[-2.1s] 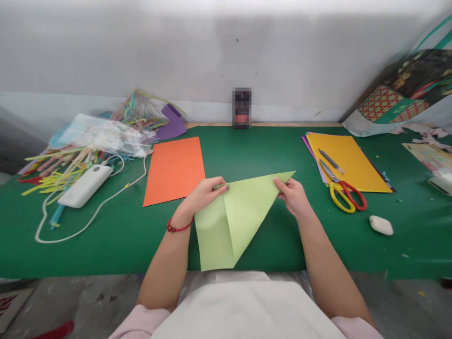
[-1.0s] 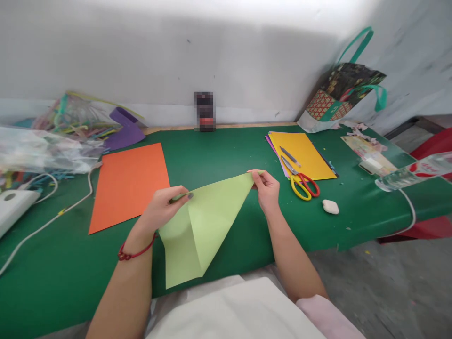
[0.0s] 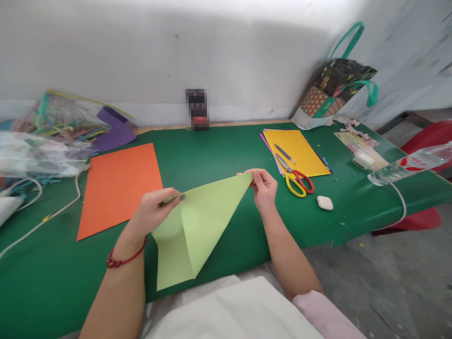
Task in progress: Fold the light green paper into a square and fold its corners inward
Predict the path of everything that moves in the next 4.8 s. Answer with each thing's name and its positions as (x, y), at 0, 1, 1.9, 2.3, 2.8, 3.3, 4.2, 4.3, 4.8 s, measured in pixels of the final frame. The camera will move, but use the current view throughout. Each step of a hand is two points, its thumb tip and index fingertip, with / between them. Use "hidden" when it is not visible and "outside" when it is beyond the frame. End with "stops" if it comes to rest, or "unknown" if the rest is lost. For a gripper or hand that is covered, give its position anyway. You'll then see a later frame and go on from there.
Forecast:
right hand: (255, 170)/(245, 174) (242, 174)/(238, 177) (257, 167)/(244, 177) (244, 174)/(242, 178) (244, 175)/(243, 178) (231, 182)/(231, 180) (232, 184)/(235, 182) stops

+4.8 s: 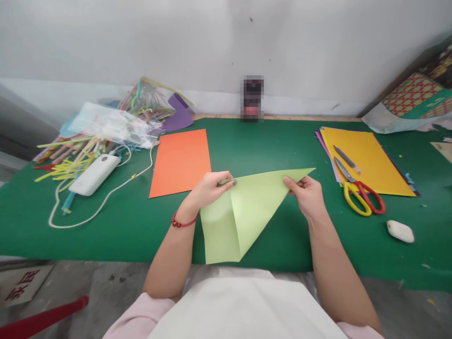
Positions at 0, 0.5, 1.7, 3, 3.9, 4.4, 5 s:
right hand: (284, 178)/(283, 177) (284, 178)/(284, 177) (304, 166)/(293, 172) (310, 166)/(293, 163) (292, 173)/(289, 171) (289, 174)/(283, 174) (288, 174)/(284, 174)

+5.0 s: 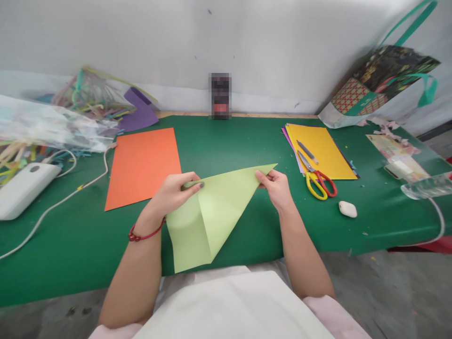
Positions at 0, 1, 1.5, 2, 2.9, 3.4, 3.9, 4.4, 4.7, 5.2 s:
right hand: (255, 172)/(253, 172) (267, 163)/(257, 170) (249, 175)/(244, 173) (244, 182)/(242, 178) (258, 171)/(248, 178) (258, 169)/(253, 175) (263, 166)/(252, 172) (268, 164)/(263, 171) (273, 162)/(264, 171) (275, 161)/(267, 170)

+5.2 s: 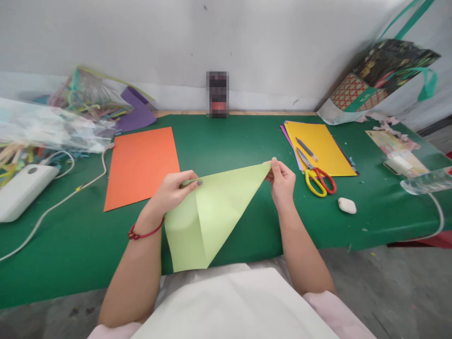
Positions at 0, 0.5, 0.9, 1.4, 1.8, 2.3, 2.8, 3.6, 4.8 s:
right hand: (273, 159)/(265, 168) (267, 161)/(262, 170) (266, 161)/(260, 168) (265, 162)/(258, 165) (261, 164)/(262, 162) (260, 165)/(255, 167) (281, 157)/(261, 157) (276, 157)/(263, 159) (254, 171)/(252, 172)

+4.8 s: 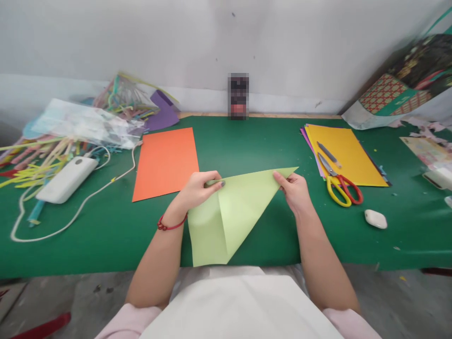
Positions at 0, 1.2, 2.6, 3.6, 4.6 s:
light green paper sheet: (232, 209) (232, 209) (233, 205) (232, 194) (234, 186)
left hand: (222, 183)/(217, 190) (222, 182)/(217, 190) (219, 178)/(214, 186) (216, 172)/(212, 180) (214, 164)/(208, 175)
right hand: (273, 173)/(271, 174) (274, 174)/(274, 175) (268, 180)/(258, 188) (258, 187)/(251, 196) (249, 189)/(241, 193)

